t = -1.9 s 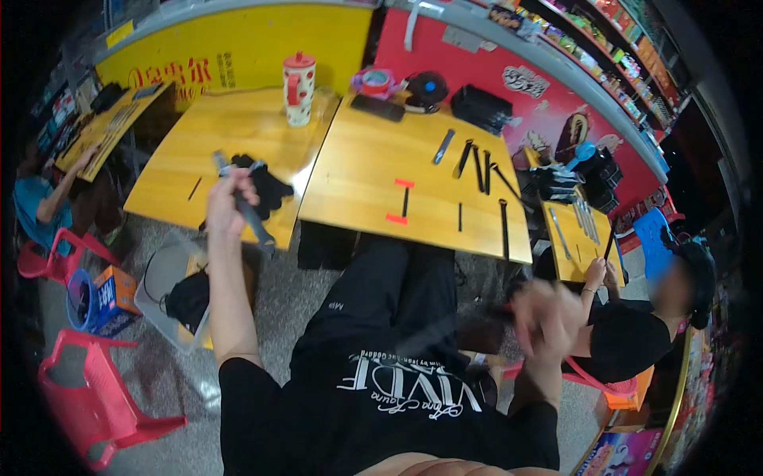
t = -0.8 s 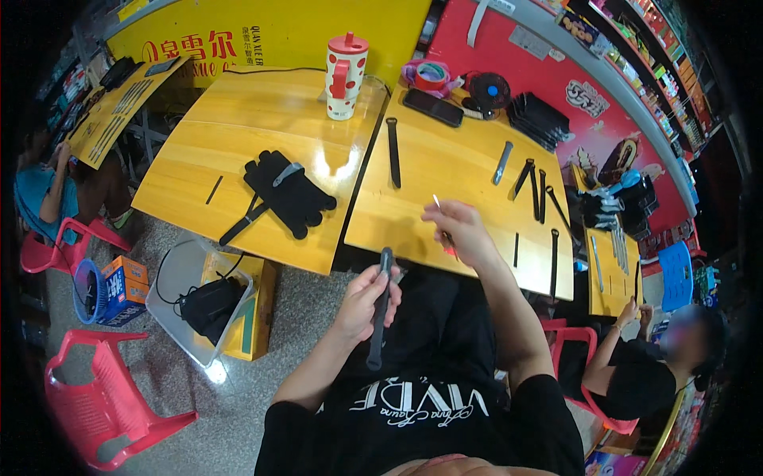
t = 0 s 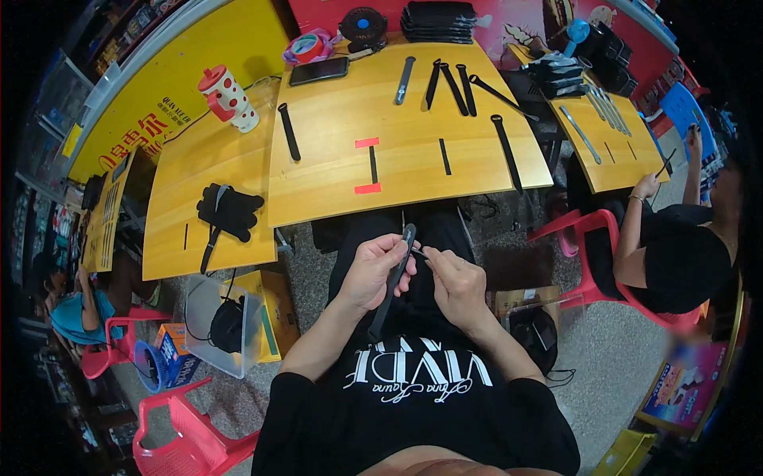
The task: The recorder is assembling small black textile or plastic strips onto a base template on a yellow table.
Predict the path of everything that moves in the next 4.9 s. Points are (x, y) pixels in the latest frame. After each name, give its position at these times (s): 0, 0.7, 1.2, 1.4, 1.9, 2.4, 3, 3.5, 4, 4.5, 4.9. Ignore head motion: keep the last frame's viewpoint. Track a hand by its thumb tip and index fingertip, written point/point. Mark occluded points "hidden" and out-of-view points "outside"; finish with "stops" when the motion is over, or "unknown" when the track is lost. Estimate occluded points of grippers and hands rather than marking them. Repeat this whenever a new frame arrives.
bunch of gray-black straps: (395, 278) (395, 278) (403, 279) (395, 276) (387, 273) (378, 269) (377, 263) (376, 264) (379, 265) (384, 266) (376, 264)
small red-handled pick tool: (423, 255) (422, 251) (426, 252) (432, 240) (449, 170) (463, 114) (451, 93) (443, 96) (436, 99) (437, 111) (449, 128)
left hand: (405, 244)/(417, 247) (403, 243)/(413, 252) (415, 251)/(422, 260) (405, 242)/(413, 249) (393, 241)/(405, 248) (381, 238)/(392, 245) (380, 236)/(391, 242) (380, 237)/(392, 242) (382, 238)/(393, 244) (387, 239)/(398, 246) (381, 232)/(393, 238)
right hand: (435, 265)/(431, 248) (434, 267)/(429, 248) (437, 273)/(430, 247) (442, 253)/(439, 238) (456, 177)/(466, 150) (458, 119)/(470, 109) (460, 104)/(461, 101) (461, 100)/(462, 98) (444, 106)/(445, 105) (432, 118)/(450, 114) (445, 135)/(452, 127)

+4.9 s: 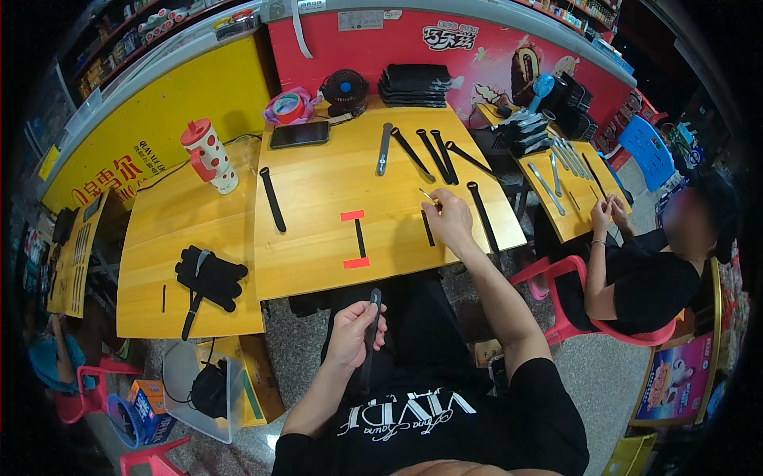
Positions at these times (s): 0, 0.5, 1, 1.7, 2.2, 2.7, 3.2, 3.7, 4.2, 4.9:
bunch of gray-black straps: (370, 334) (372, 335) (372, 333) (373, 334) (368, 335) (370, 337) (373, 334) (367, 336) (363, 338) (391, 343)
small red-handled pick tool: (430, 199) (425, 174) (435, 174) (425, 170) (414, 171) (408, 175) (416, 176) (395, 169) (392, 213) (419, 326)
black strap with loop end: (411, 154) (409, 150) (411, 160) (407, 163) (399, 157) (407, 157) (400, 163) (390, 135) (373, 156) (373, 156)
left hand: (373, 304)/(384, 309) (374, 306)/(385, 310) (374, 306)/(384, 309) (383, 309)/(387, 308) (378, 310)/(383, 311) (378, 311)/(383, 312) (382, 310)/(388, 310) (376, 311)/(381, 311) (358, 307)/(376, 311) (393, 312)/(405, 315)
right hand: (427, 205)/(433, 197) (427, 179)/(434, 171) (424, 177)/(425, 174) (420, 185)/(420, 185) (419, 179)/(421, 177) (415, 183)/(413, 181) (418, 180)/(418, 173) (394, 175)/(398, 172) (392, 224)/(391, 213) (428, 336)/(422, 328)

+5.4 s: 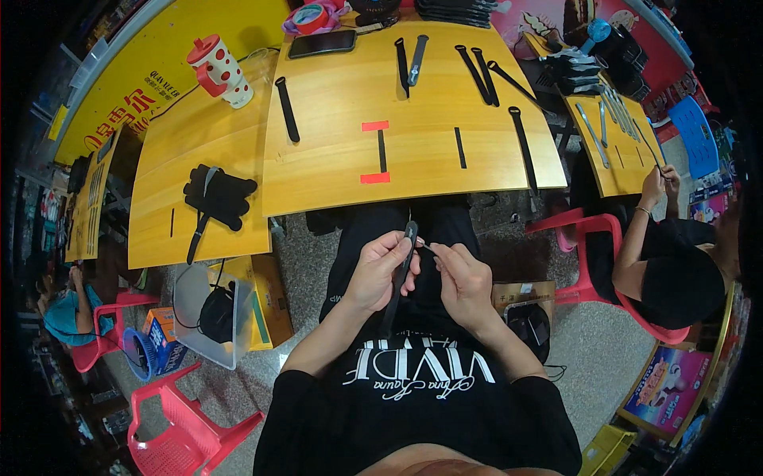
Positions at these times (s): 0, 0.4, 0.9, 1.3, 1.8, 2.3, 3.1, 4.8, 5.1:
left hand: (406, 239)/(419, 245) (406, 240)/(418, 247) (405, 239)/(417, 248) (405, 239)/(417, 248) (409, 244)/(417, 252) (414, 247)/(422, 255) (413, 274)/(412, 283) (410, 243)/(423, 249) (408, 243)/(421, 250)
right hand: (444, 261)/(437, 247) (443, 260)/(435, 245) (443, 261)/(435, 246) (442, 262)/(434, 246) (443, 265)/(433, 249) (439, 261)/(429, 246) (422, 277)/(422, 282) (436, 263)/(431, 254) (440, 258)/(433, 251)

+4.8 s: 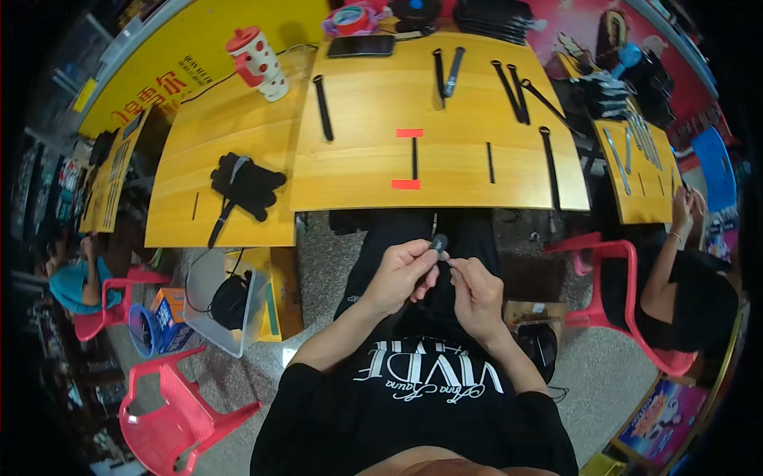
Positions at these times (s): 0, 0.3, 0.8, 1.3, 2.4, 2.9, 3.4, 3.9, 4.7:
bunch of gray-black straps: (422, 277) (419, 278) (415, 278) (416, 278) (433, 276) (424, 291) (421, 306) stops
small red-handled pick tool: (448, 261) (449, 258) (447, 261) (446, 261) (490, 275) (491, 273) hidden hidden (482, 266)
left hand: (433, 251)/(445, 258) (431, 251)/(443, 259) (429, 250)/(440, 260) (430, 251)/(440, 260) (438, 271)/(448, 269) (437, 267)/(450, 268) (436, 278)/(443, 280) stops
right hand: (456, 273)/(452, 263) (461, 269)/(455, 261) (456, 272)/(453, 263) (455, 273)/(452, 264) (453, 272)/(457, 273) (457, 272)/(462, 272) (449, 288)/(455, 291) (447, 284)/(451, 288) (441, 289)/(462, 288)

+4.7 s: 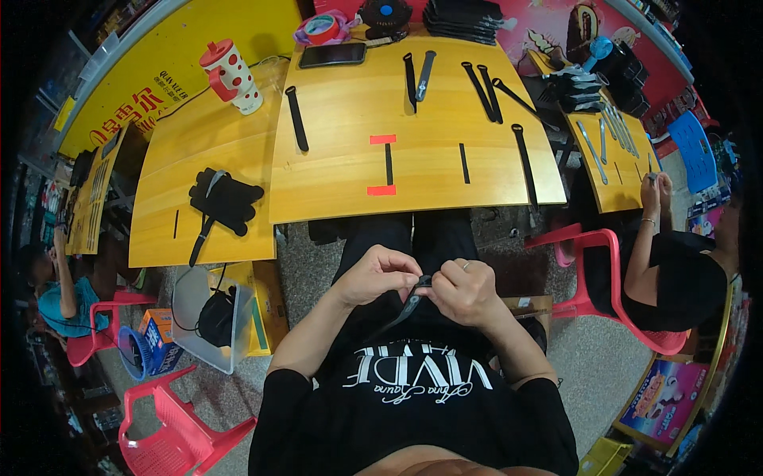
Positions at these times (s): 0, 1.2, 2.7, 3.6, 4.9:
bunch of gray-black straps: (409, 306) (386, 281) (302, 286) (390, 294) (395, 283)
small red-handled pick tool: (464, 265) (440, 280) (369, 141) (416, 262) (413, 268)
black strap with loop end: hidden hidden (298, 115) (335, 109) (335, 109)
left hand: (416, 276)/(422, 279) (395, 264)/(409, 264) (301, 257)/(314, 256) (398, 251)/(411, 260) (400, 267)/(408, 275)
right hand: (424, 291)/(445, 288) (398, 301)/(406, 292) (358, 142)/(367, 136) (433, 276)/(426, 265) (431, 291)/(423, 264)

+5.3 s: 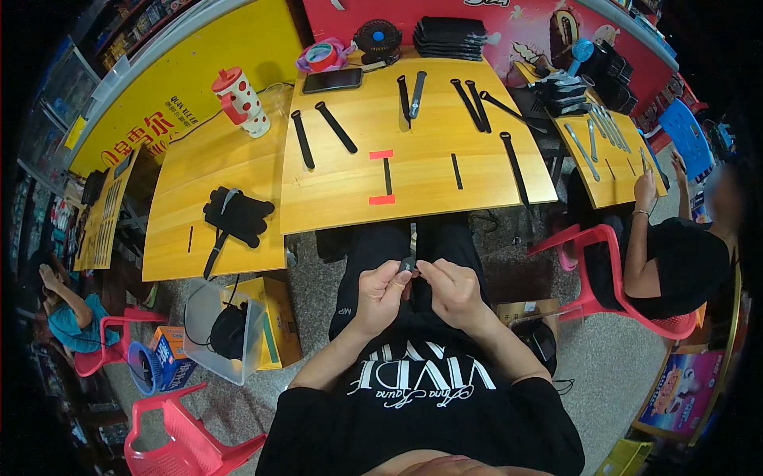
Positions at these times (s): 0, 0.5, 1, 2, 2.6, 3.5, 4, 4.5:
bunch of gray-black straps: (403, 283) (407, 287) (418, 292) (381, 297) (384, 296) (385, 298) (397, 285) (402, 285)
left hand: (409, 271)/(415, 278) (411, 279)/(415, 288) (419, 289)/(420, 297) (386, 263)/(401, 267) (391, 263)/(404, 267) (393, 268)/(406, 272) (401, 276)/(408, 283) (405, 278)/(408, 290)
right hand: (434, 282)/(422, 264) (427, 282)/(425, 270) (429, 295)/(425, 270) (415, 283)/(409, 273) (421, 282)/(412, 268) (422, 283)/(418, 272) (418, 281)/(414, 273) (423, 280)/(411, 268)

